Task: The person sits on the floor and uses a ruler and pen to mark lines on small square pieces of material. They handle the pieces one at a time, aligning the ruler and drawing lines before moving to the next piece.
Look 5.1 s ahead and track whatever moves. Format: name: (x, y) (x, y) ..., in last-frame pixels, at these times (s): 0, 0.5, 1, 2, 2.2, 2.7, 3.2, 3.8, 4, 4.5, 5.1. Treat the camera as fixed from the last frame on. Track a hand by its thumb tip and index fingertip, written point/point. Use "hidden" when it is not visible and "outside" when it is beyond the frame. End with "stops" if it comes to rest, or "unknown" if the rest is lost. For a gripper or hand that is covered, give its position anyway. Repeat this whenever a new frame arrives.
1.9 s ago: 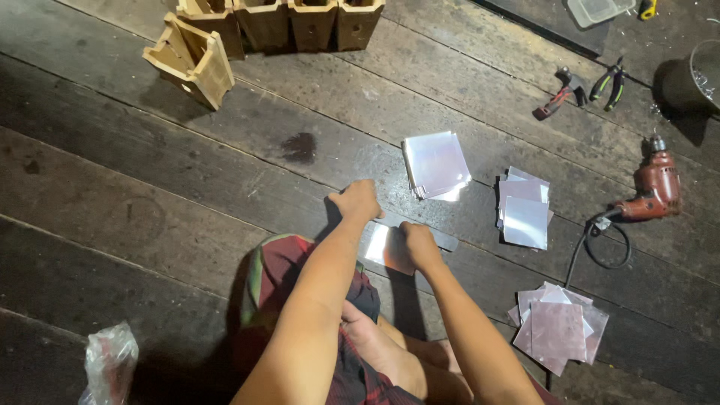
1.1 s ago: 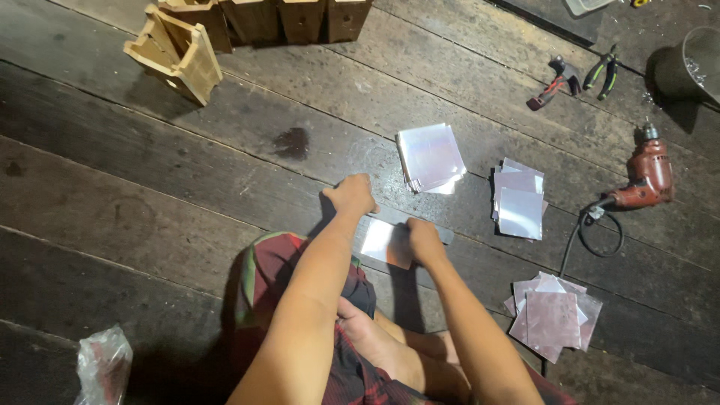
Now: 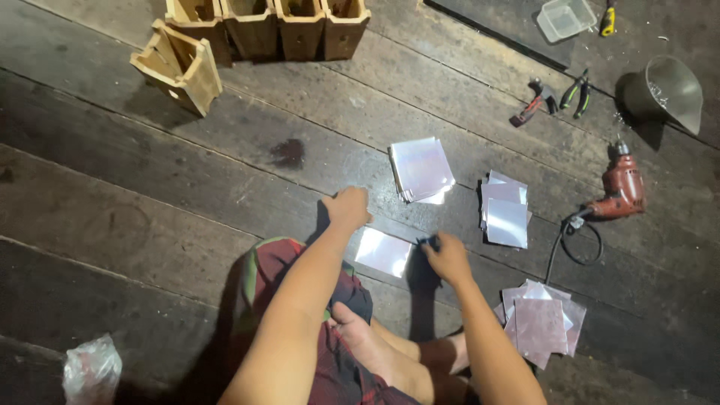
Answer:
steel ruler: (396, 230) (452, 253) (485, 246) (435, 237) (407, 239) (404, 237) (399, 235) stops
blue pen-like marking tool: (433, 242) (484, 278) (498, 286) (456, 269) (437, 262) (418, 241) (416, 236) (417, 233) stops
left hand: (364, 215)/(364, 206) (385, 241)/(385, 207) (381, 274)/(395, 230) (368, 271)/(381, 232) (364, 270)/(379, 227) (363, 271)/(368, 225) (365, 269)/(367, 223) stops
right hand: (425, 246)/(432, 238) (469, 283)/(483, 274) (482, 283)/(497, 279) (441, 271)/(453, 266) (426, 269)/(437, 256) (409, 254)/(411, 242) (410, 249)/(409, 237) (408, 247)/(410, 234) stops

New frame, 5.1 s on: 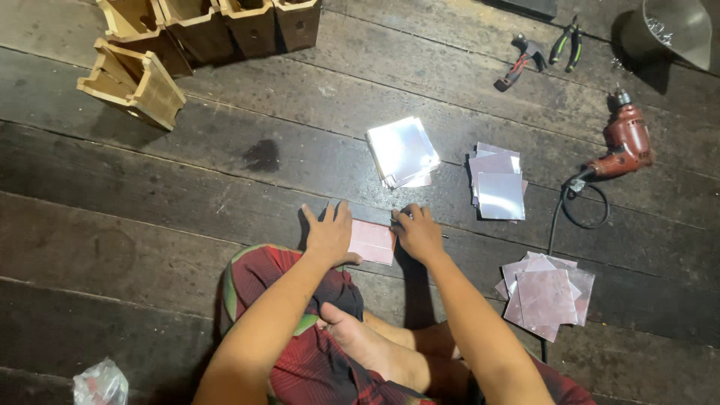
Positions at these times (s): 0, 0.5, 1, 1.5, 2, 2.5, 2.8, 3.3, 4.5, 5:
steel ruler: (385, 217) (383, 218) (383, 216) (381, 216) (378, 215) (376, 215) (378, 217) (381, 215) (440, 225) (446, 231)
blue pen-like marking tool: (402, 214) (399, 216) (404, 212) (367, 224) (361, 218) (370, 221) (378, 225) (352, 214) (461, 262) (492, 299)
left hand: (358, 261)/(348, 213) (350, 212)/(347, 212) (348, 204)/(347, 199) (350, 205)/(342, 193) (348, 204)/(340, 192) (346, 203)/(339, 191) (347, 204)/(339, 194) (348, 203)/(339, 193) (374, 257)/(350, 206) (406, 254)/(377, 207)
right hand: (393, 229)/(395, 215) (395, 233)/(392, 217) (394, 228)/(396, 213) (381, 229)/(375, 229) (368, 219)/(362, 224) (376, 223)/(378, 227) (383, 231)/(386, 230) (361, 218)/(362, 221) (451, 263)/(464, 251) (478, 297)/(489, 285)

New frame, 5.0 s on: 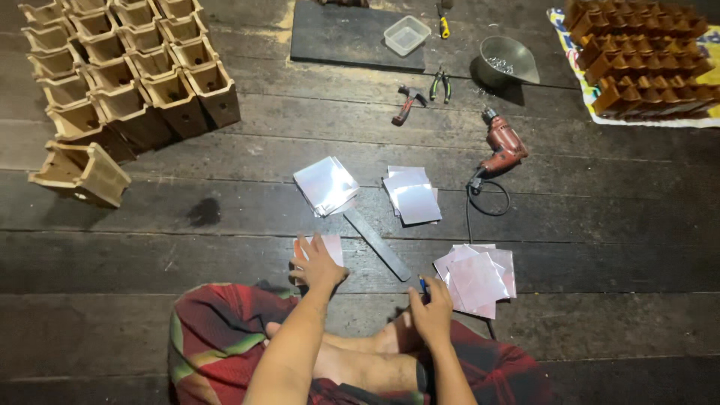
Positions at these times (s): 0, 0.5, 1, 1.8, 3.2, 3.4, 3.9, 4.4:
steel ruler: (376, 243) (376, 243) (376, 243) (376, 243) (387, 231) (380, 235) (369, 243) (344, 252)
blue pen-like marking tool: (424, 289) (470, 290) (534, 309) (489, 291) (404, 258) (400, 261) (393, 268) (376, 263)
shiny pink square sheet with grey back: (319, 254) (312, 240) (452, 249) (522, 297) stops
shiny pink square sheet: (326, 185) (326, 185) (326, 185) (326, 185) (328, 240) (327, 265) (327, 269) (328, 262)
left hand: (349, 271)/(314, 234) (329, 261)/(322, 227) (428, 246)/(434, 226) (325, 244)/(325, 233) (315, 227)/(314, 213) (318, 252)/(318, 237) (328, 292)/(326, 256) (319, 275)/(317, 250)
right hand: (413, 290)/(420, 278) (459, 286)/(469, 276) (517, 297)/(530, 298) (477, 285)/(486, 275) (390, 262)/(404, 254) (386, 265)/(399, 254) (380, 274)/(393, 261) (373, 271)/(373, 254)

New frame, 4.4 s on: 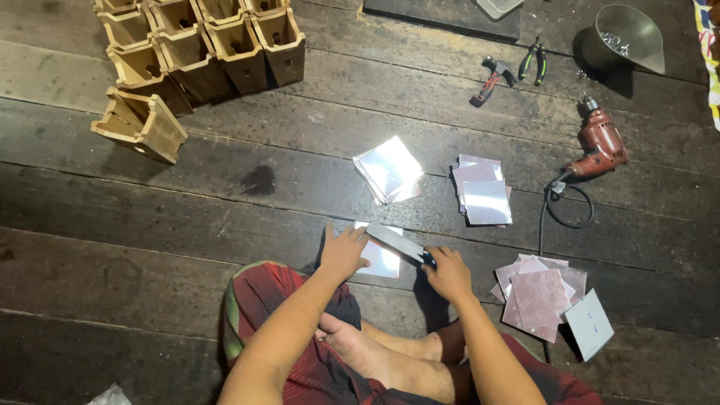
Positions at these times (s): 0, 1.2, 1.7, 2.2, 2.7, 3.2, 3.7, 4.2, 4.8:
steel ruler: (397, 243) (380, 231) (378, 230) (375, 229) (367, 229) (372, 228) (380, 229) (379, 227) (377, 233)
blue pen-like marking tool: (429, 259) (408, 230) (408, 232) (406, 234) (402, 228) (403, 230) (373, 235) (375, 234) (393, 241)
left hand: (368, 263)/(367, 237) (356, 238)/(351, 226) (354, 240)/(349, 224) (364, 246)/(351, 223) (366, 244)/(344, 215) (344, 213)/(341, 210) (350, 223)/(336, 208) (349, 222)/(335, 208) (356, 225)/(335, 207)
right hand: (425, 267)/(426, 249) (407, 246)/(394, 236) (385, 262)/(393, 228) (388, 258)/(394, 231) (394, 247)/(390, 226) (398, 248)/(392, 229) (381, 241)/(374, 239) (382, 237)/(378, 239) (385, 238)/(386, 245)

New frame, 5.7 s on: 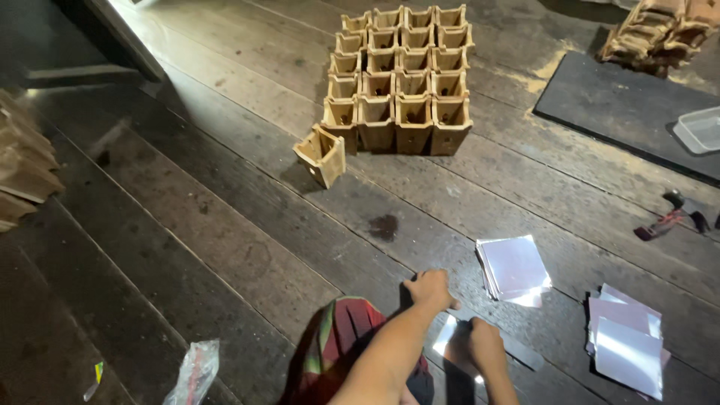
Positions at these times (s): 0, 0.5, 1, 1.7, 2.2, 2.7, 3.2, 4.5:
steel ruler: (491, 331) (490, 330) (484, 319) (556, 368) (527, 348) (502, 342) (483, 328) (474, 325)
blue pen-like marking tool: (515, 361) (526, 366) (507, 342) outside (549, 385) (529, 371) hidden hidden
left hand: (460, 309)/(445, 283) (459, 306)/(445, 282) (460, 314)/(451, 293) (453, 380)/(462, 346) (455, 368)/(466, 314) (451, 361)/(458, 317) (450, 350)/(455, 319) (449, 307)/(444, 290)
right hand: (476, 332)/(470, 335) (522, 367)/(527, 370) (500, 352)/(512, 339) (548, 400)/(571, 404) (528, 382)/(549, 380) (514, 377)/(532, 365) (495, 351)/(493, 337) (495, 349)/(486, 342)

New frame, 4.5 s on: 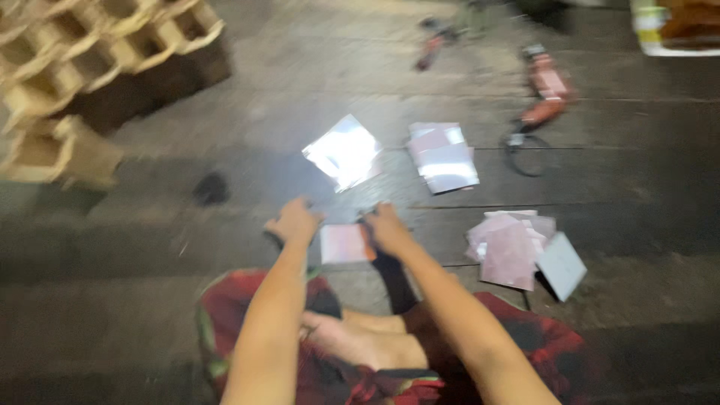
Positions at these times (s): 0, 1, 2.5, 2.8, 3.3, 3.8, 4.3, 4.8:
steel ruler: (349, 216) (356, 211) (428, 206) (424, 208) (408, 209) (378, 207) (358, 216) (352, 214)
blue pen-like marking tool: hidden (372, 217) (450, 224) (448, 228) (431, 228) (405, 220) (375, 217) (370, 206)
shiny pink square sheet: (347, 240) (347, 240) (359, 244) (365, 268) (343, 236) (353, 235) (348, 239) (348, 239)
left hand: (320, 215)/(309, 204) (320, 207)/(312, 195) (358, 269)/(349, 229) (359, 288)/(366, 252) (354, 253)/(332, 226) (353, 254)/(344, 223) (343, 251)/(319, 215) (328, 227)/(317, 212)
right hand: (373, 222)/(365, 222) (376, 220)/(377, 218) (433, 229)/(446, 225) (431, 234)/(445, 230) (414, 233)/(426, 227) (388, 229)/(402, 218) (372, 236)/(367, 220) (369, 222)/(362, 210)

